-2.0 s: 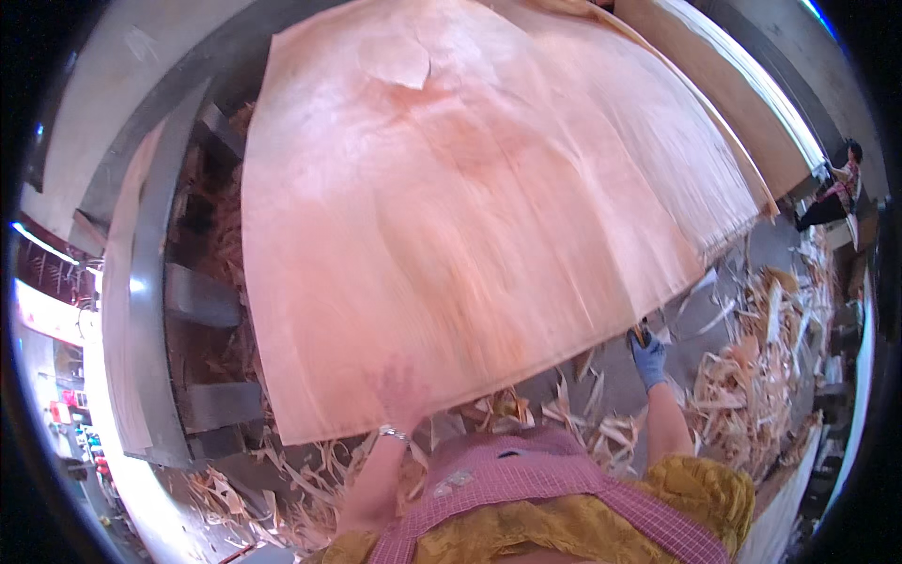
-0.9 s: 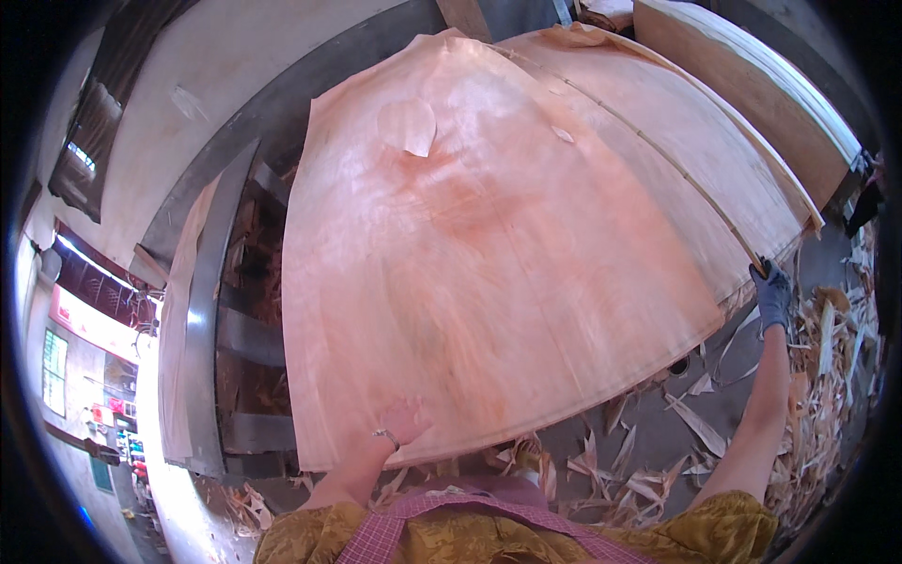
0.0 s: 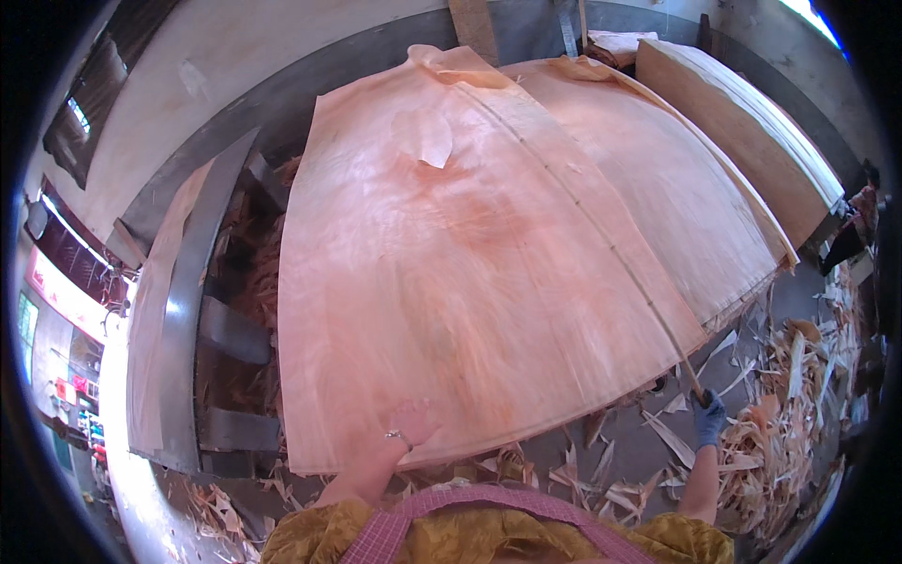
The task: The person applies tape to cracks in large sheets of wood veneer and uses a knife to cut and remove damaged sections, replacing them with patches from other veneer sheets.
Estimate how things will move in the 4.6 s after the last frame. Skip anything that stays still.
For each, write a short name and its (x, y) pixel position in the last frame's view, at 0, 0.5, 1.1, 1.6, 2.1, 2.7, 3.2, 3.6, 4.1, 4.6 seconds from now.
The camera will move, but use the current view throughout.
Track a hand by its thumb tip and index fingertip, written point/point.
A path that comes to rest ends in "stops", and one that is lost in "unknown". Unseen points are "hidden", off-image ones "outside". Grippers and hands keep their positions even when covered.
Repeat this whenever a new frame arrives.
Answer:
large veneer sheet with a patched flap: (451, 247) (445, 239) (474, 209) (475, 204) (469, 207) (394, 241) (468, 205) stops
long bamboo stick: (592, 223) (572, 221) (555, 139) (582, 114) (554, 109) (420, 160) (305, 191) (266, 243) (186, 320) (164, 374)
small dark knife: (703, 398) (683, 453) (660, 217) (661, 181) (636, 190) (498, 239) (339, 243) (284, 283) (234, 394) (206, 455)
left hand: (440, 424)/(425, 400) (457, 421)/(443, 400) (441, 429)/(428, 405) (440, 434)/(425, 410) (441, 433)/(427, 410) (438, 427)/(424, 406) (358, 559)/(344, 549) outside (256, 538)/(257, 535) (229, 489)/(231, 485)
right hand: (697, 396)/(706, 397) (670, 451)/(681, 458) (650, 217)/(663, 226) (651, 178)/(662, 189) (627, 185)/(638, 197) (484, 240)/(493, 255) (334, 243)/(336, 255) (281, 280)/(289, 286) (230, 401)/(234, 409) (200, 456)/(207, 456)

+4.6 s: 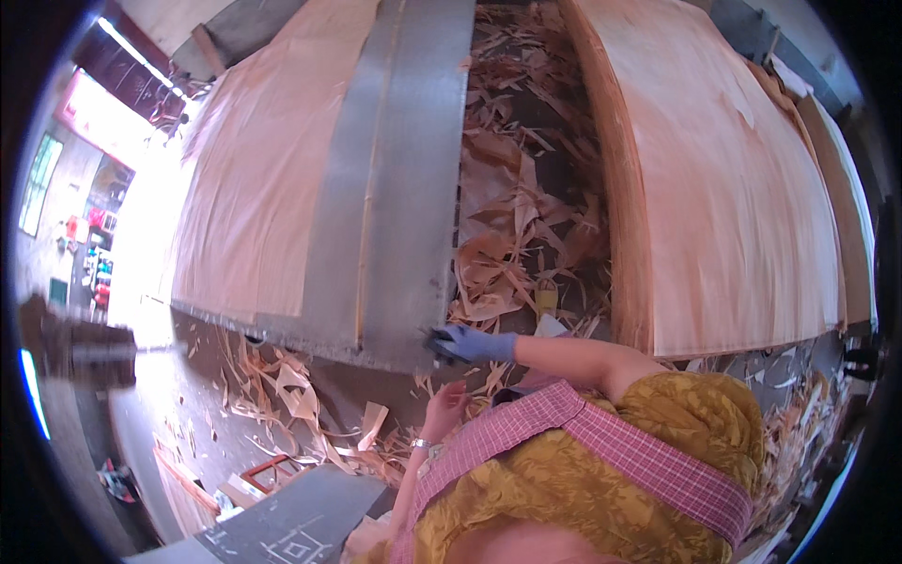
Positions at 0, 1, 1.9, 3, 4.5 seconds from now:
large veneer sheet with a patched flap: (719, 169) (719, 169) (719, 169) outside (667, 34)
small dark knife: (440, 338) (600, 106) outside hidden hidden
left hand: (465, 396)/(461, 386) (450, 86)/(430, 77) outside outside (645, 33)/(664, 38)
right hand: (433, 342)/(432, 339) (597, 105)/(596, 109) outside outside (527, 19)/(524, 22)

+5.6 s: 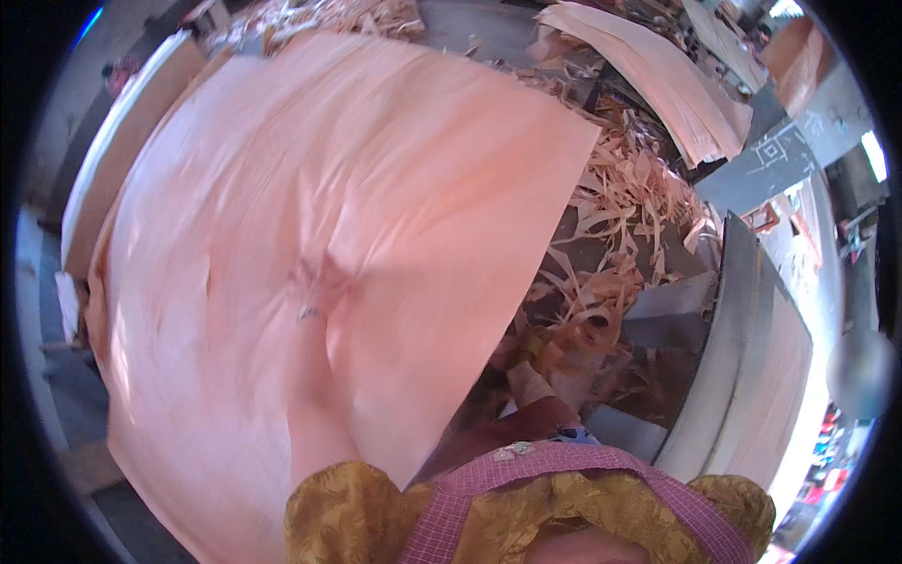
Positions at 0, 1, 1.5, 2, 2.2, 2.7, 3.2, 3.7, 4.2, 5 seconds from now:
large veneer sheet with a patched flap: (324, 254) (520, 413) stops
long bamboo stick: (740, 367) (740, 367) (771, 333) (794, 285) (821, 318) (822, 365) (798, 332) (810, 318) (820, 303) (813, 231)
small dark knife: hidden (721, 271) (707, 268) (760, 282) (761, 302) (816, 329) (819, 376) (821, 353) (822, 324) (817, 252)
large veneer sheet with a hole: (775, 381) (775, 381) (775, 381) (775, 381) (793, 376) (820, 370) (800, 410) (816, 401) (830, 383) (822, 364)
left hand: (353, 286)/(322, 251) (621, 73)/(618, 72) (737, 240)/(744, 246) (791, 265)/(783, 263) (803, 261)/(799, 258) (809, 309)/(805, 307) (799, 320)/(799, 321) (806, 302)/(801, 310) (823, 301)/(817, 300) (830, 310)/(823, 321)
right hand: (553, 427)/(552, 430) (720, 264)/(719, 271) (707, 265)/(708, 273) (762, 279)/(760, 299) (764, 302)/(759, 314) (818, 325)/(813, 337) (823, 366)/(816, 383) (825, 344)/(817, 359) (822, 328)/(818, 327) (815, 258)/(814, 254)

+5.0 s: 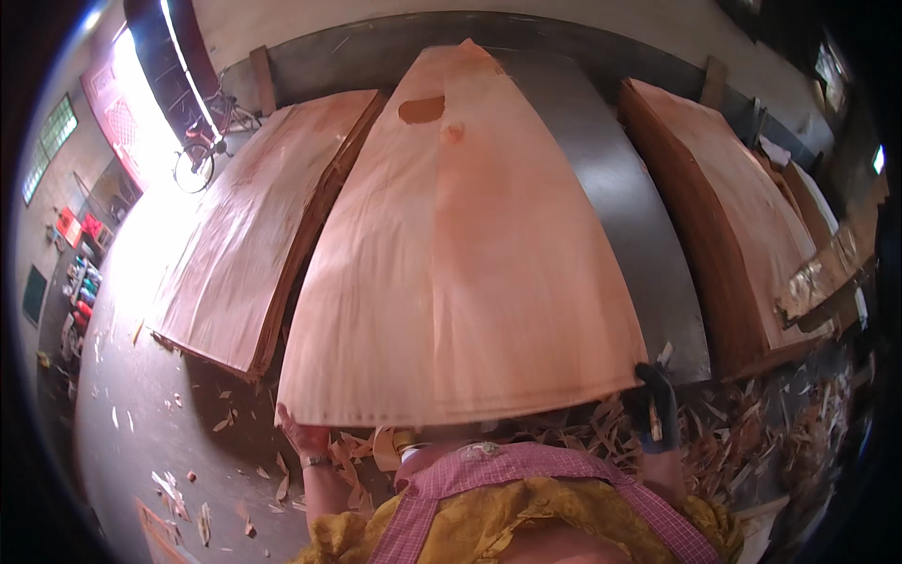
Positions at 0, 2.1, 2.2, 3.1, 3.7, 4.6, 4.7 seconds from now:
long bamboo stick: (655, 416) hidden hidden hidden hidden (694, 376) (691, 377)
small dark knife: (662, 360) (701, 365) (694, 363) (621, 183) (634, 175) hidden hidden
large veneer sheet with a hole: (451, 240) (571, 227) (560, 220) (532, 227) (532, 227) (532, 227) (620, 228)
left hand: (278, 405)/(298, 385) (537, 364)/(533, 373) (548, 361)/(541, 368) (652, 309)/(644, 284) (651, 306)/(645, 283) (627, 321)/(615, 302) (614, 337)/(600, 319)
right hand: (639, 368)/(643, 373) (700, 364)/(703, 361) (700, 366)/(704, 362) (619, 183)/(625, 170) (638, 177)/(637, 175) (697, 391)/(702, 381) (697, 384)/(701, 378)

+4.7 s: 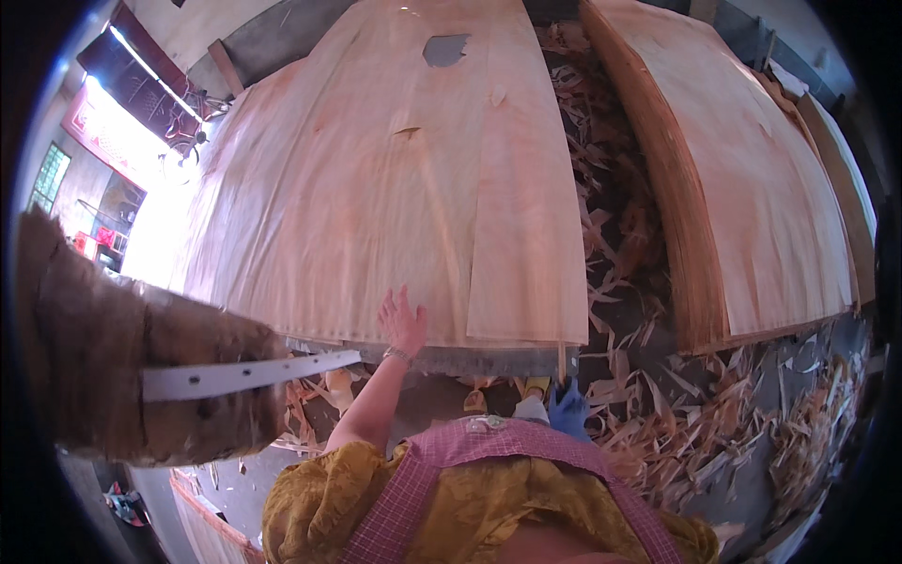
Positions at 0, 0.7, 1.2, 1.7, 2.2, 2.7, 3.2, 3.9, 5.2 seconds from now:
long bamboo stick: (562, 364) (622, 227) (592, 198) (521, 160) (524, 180) stops
small dark knife: hidden (632, 381) (608, 339) (542, 302) (528, 260) (473, 300) (511, 405) (441, 397) (380, 400)
large veneer sheet with a hole: (409, 180) (433, 168) (428, 173) (401, 184) stops
white perforated tape strip: hidden hidden hidden hidden hidden (419, 352) (419, 352) (410, 394) (347, 375)
left hand: (423, 306)/(405, 284) (375, 329)/(377, 336) (401, 334)/(399, 339) (379, 352)/(386, 359) (368, 375)/(368, 272) (451, 399)/(446, 377) (438, 371)/(448, 372) (441, 407)/(441, 405) (334, 352)/(333, 353)
right hand: (558, 379)/(571, 370) (626, 379)/(635, 374) (598, 336)/(605, 331) (535, 302)/(545, 299) (516, 260)/(521, 252) (464, 301)/(458, 297) (509, 413)/(513, 408) (441, 407)/(436, 396) (381, 392)/(376, 380)

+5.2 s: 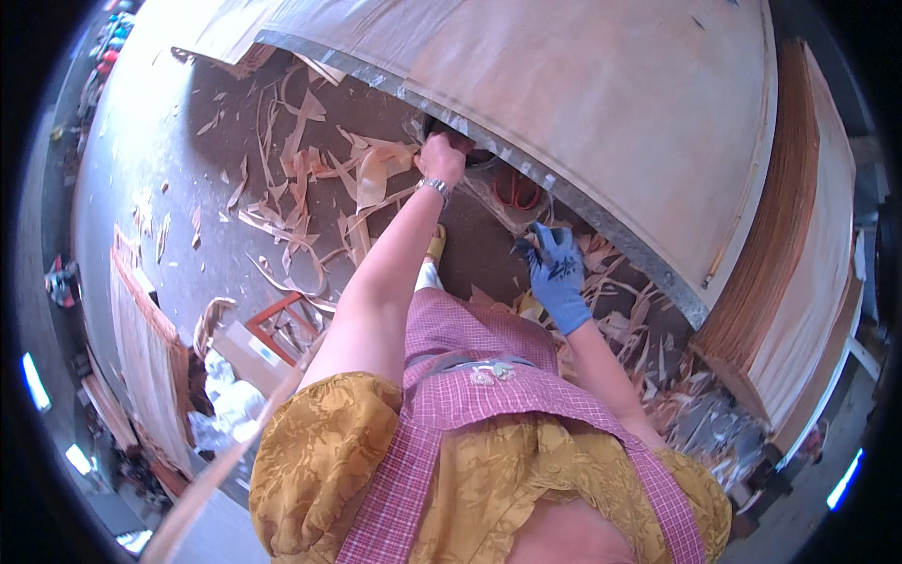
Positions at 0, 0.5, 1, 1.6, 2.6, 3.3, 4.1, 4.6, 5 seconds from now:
small dark knife: (530, 250) (492, 180) (558, 258) (633, 364) (791, 311) (801, 150) (738, 74) (734, 62) (739, 31)
white perforated tape strip: (493, 190) (402, 162) (327, 143) (633, 361) (798, 307) (790, 131) (719, 56) (728, 56) (765, 82)
left hand: (472, 146)/(464, 146) (450, 131)/(450, 123) (218, 154)/(208, 152) (648, 337)/(647, 328) (798, 299)/(797, 291) (764, 87)/(758, 84) (674, 15)/(669, 12) (717, 63)/(711, 47) (695, 47)/(691, 33)
right hand: (538, 241)/(541, 223) (489, 167)/(505, 160) (489, 182)/(495, 183) (627, 368)/(626, 359) (794, 307)/(787, 298) (802, 152)/(796, 153) (736, 78)/(732, 82) (742, 66)/(743, 66) (738, 38)/(731, 40)

